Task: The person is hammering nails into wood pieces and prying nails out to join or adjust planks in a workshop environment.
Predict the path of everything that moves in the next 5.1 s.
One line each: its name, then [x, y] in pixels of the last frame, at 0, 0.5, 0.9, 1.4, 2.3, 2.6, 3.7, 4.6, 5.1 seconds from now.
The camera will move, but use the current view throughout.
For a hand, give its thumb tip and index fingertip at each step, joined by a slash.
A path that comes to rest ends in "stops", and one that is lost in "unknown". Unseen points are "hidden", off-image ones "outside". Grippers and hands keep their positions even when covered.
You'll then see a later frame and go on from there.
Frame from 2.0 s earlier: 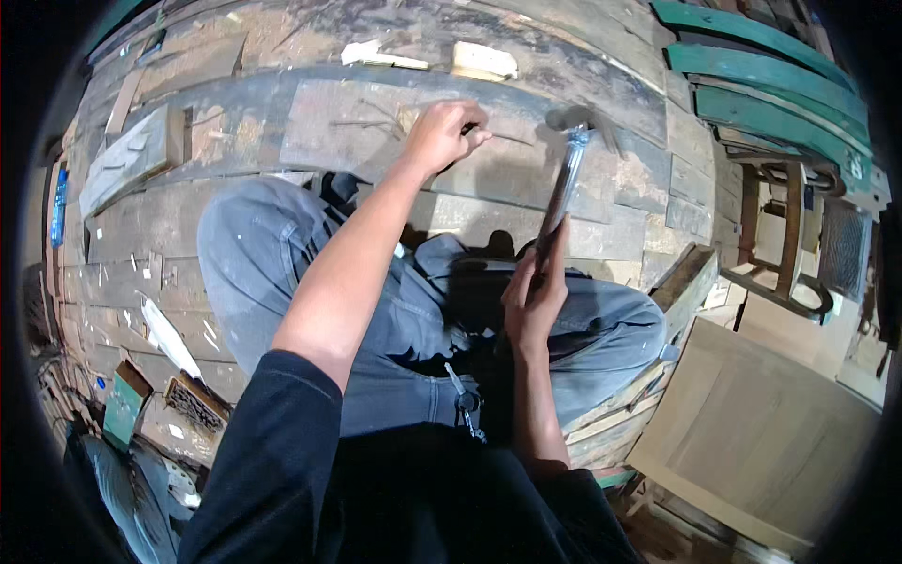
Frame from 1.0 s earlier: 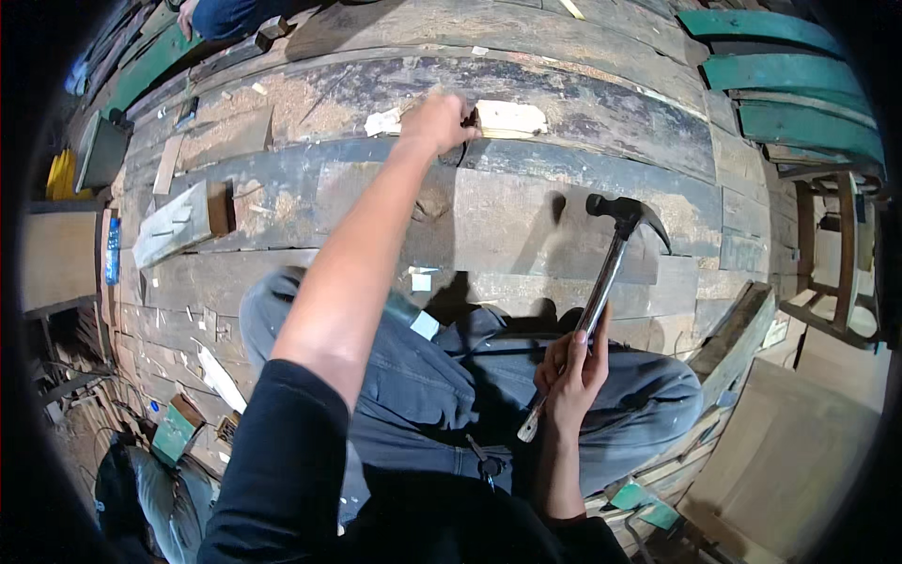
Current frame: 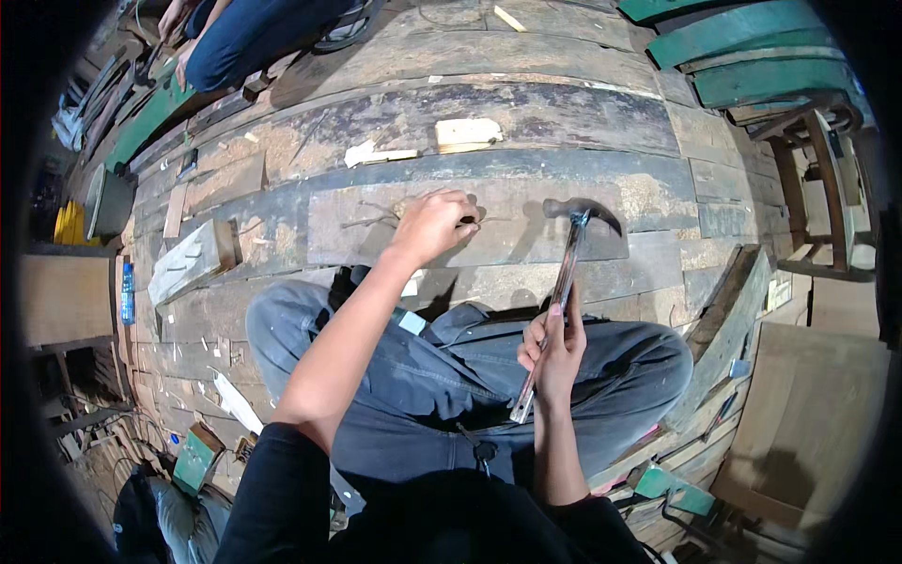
claw hammer with metal handle: [562, 286] [556, 303] [549, 304] [532, 318] stops
small pale wood block: [468, 134] [473, 136] [474, 166] [414, 183] [451, 198] [455, 200] [456, 210] [462, 228] [464, 207]
long bent nail: [486, 219] [475, 223] [475, 223] [475, 223] [500, 189] [497, 190] [519, 194] [497, 218] [513, 195]
left hand: [472, 228]/[474, 219] [460, 152]/[463, 119] [469, 199]/[446, 147] [405, 214]/[394, 165] [441, 228]/[439, 178] [447, 232]/[444, 179] [440, 238]/[443, 186] [437, 247]/[455, 202] [443, 229]/[456, 188]
right hand: [554, 305]/[572, 279] [540, 317]/[554, 297] [540, 310]/[558, 289] [504, 245]/[507, 207] [514, 196]/[511, 187] [503, 199]/[500, 186] [524, 211]/[524, 198] [503, 226]/[500, 216] [520, 213]/[520, 201]

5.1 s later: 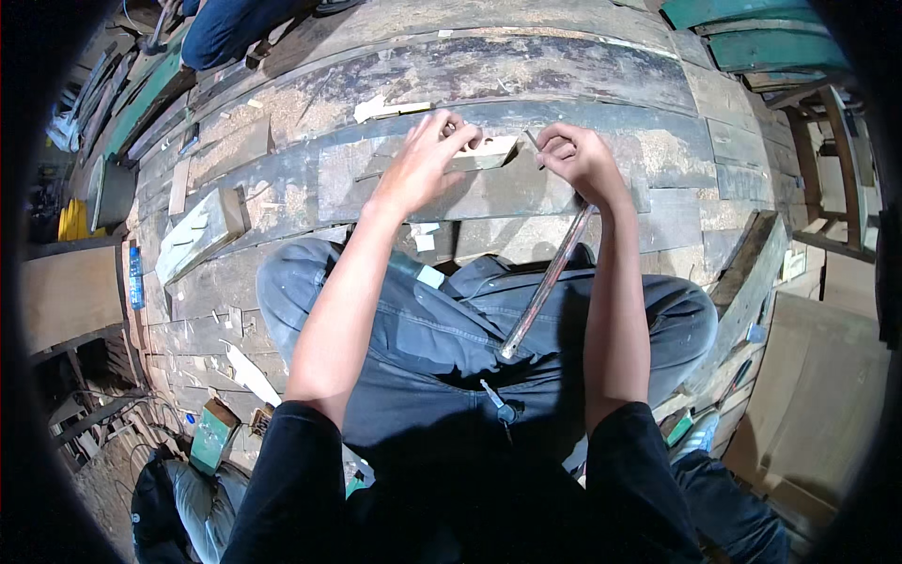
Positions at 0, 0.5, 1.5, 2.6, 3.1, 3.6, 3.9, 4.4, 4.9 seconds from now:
claw hammer with metal handle: [554, 269] [554, 269] [554, 269] [554, 269] [554, 269] [554, 269] [565, 258] [599, 239] [560, 232]
small pale wood block: [482, 154] [478, 165] [438, 113] [267, 349] stops
long bent nail: [533, 142] [525, 142] [516, 164] [507, 168] [510, 168] stops
left hand: [460, 178]/[474, 135] [465, 207]/[471, 154] [419, 110]/[414, 97] [232, 332]/[223, 322] [489, 171]/[488, 139] [501, 172]/[499, 166] stops
right hand: [539, 161]/[540, 150] [537, 161]/[536, 152] [533, 172]/[527, 159] [522, 171]/[521, 162] [524, 172]/[524, 162] [562, 160]/[561, 148] [569, 213]/[599, 233] [611, 218]/[603, 229] [562, 238]/[558, 216]

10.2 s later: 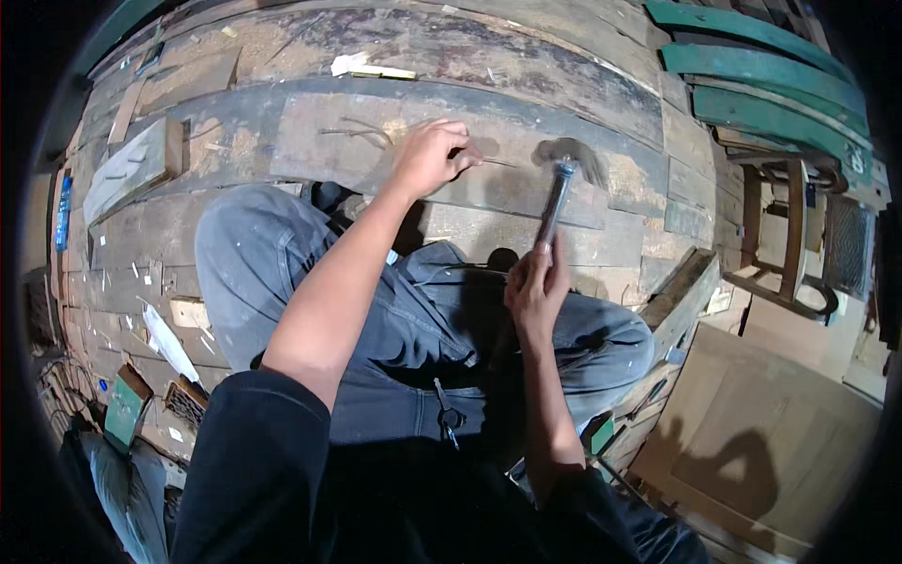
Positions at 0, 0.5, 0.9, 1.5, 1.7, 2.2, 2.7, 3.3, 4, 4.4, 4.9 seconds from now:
claw hammer with metal handle: [548, 226] [551, 228] [533, 229] [559, 239] [546, 229] [546, 224] [545, 229] [525, 227] [520, 226] [536, 217] [553, 221]
right hand: [539, 237]/[535, 215] [545, 241]/[546, 219] [526, 235]/[523, 217] [554, 247]/[545, 226] [543, 241]/[537, 221] [542, 238]/[529, 231] [546, 233]/[530, 224] [523, 235]/[515, 218] [516, 231]/[508, 214] [527, 231]/[522, 210] [540, 236]/[538, 213]

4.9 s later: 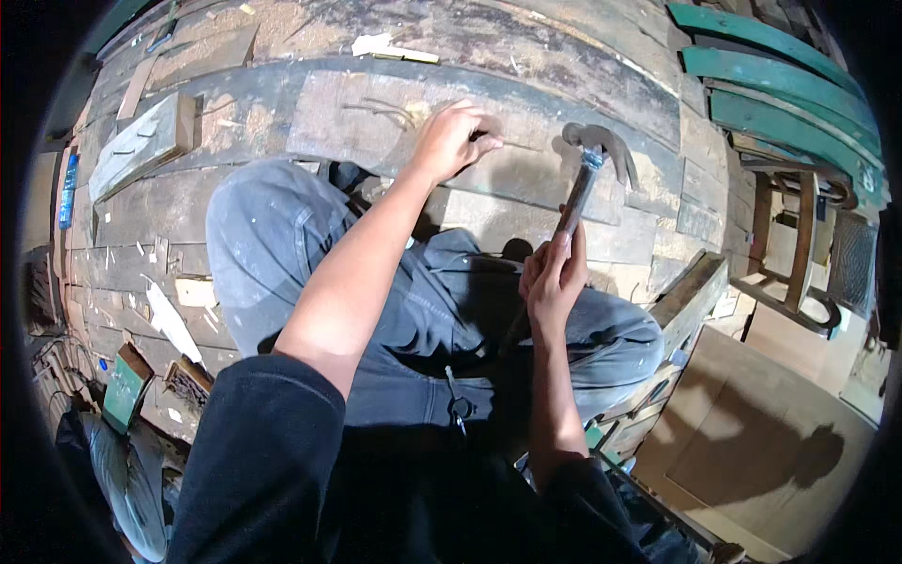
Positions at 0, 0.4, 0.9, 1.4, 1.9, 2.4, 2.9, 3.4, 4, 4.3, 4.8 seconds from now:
claw hammer with metal handle: [569, 219] [561, 221] [554, 216] [551, 218] [552, 212] [552, 215] [540, 216] [554, 210] [542, 211] [545, 208] [564, 225]
left hand: [492, 145]/[490, 136] [494, 146]/[492, 137] [490, 146]/[489, 138] [492, 144]/[491, 136] [496, 140]/[493, 132] [492, 141]/[495, 134] [489, 142]/[493, 129] [500, 142]/[499, 132] [491, 138]/[490, 129] [490, 142]/[488, 134] [509, 146]/[511, 133]
right hand: [557, 233]/[555, 211] [552, 230]/[550, 210] [548, 227]/[543, 208] [548, 227]/[537, 214] [545, 227]/[537, 214] [549, 223]/[535, 215] [537, 223]/[528, 209] [548, 221]/[540, 206] [539, 213]/[530, 202] [543, 216]/[539, 203] [549, 250]/[552, 238]

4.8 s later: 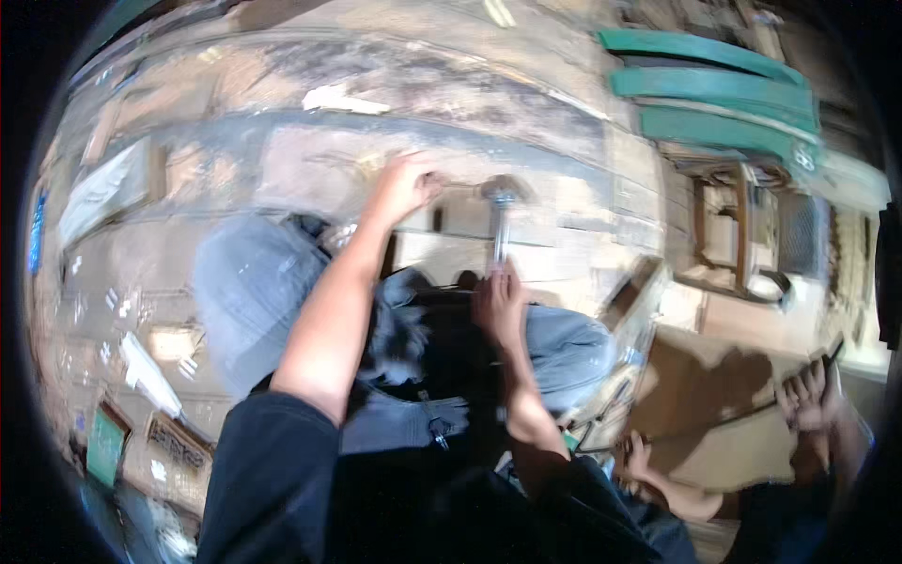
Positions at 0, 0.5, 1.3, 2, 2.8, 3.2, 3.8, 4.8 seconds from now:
claw hammer with metal handle: [498, 251] [486, 251] [497, 269] [502, 273] [496, 275] [495, 274] [490, 276] [468, 230]
long bent nail: [459, 185] [449, 186] [446, 190] [438, 190] [427, 159] [428, 172] [419, 174] [430, 177]
left hand: [440, 186]/[441, 174] [429, 188]/[430, 179] [423, 195]/[423, 182] [412, 189]/[411, 182] [426, 158]/[432, 151] [426, 178]/[435, 161] [396, 175]/[400, 168] [408, 173]/[405, 166]
right hand: [486, 275]/[488, 264] [485, 256]/[477, 260] [500, 258]/[490, 251] [515, 267]/[500, 250] [508, 262]/[495, 261] [505, 262]/[495, 262] [503, 257]/[486, 264] [462, 261]/[479, 222]

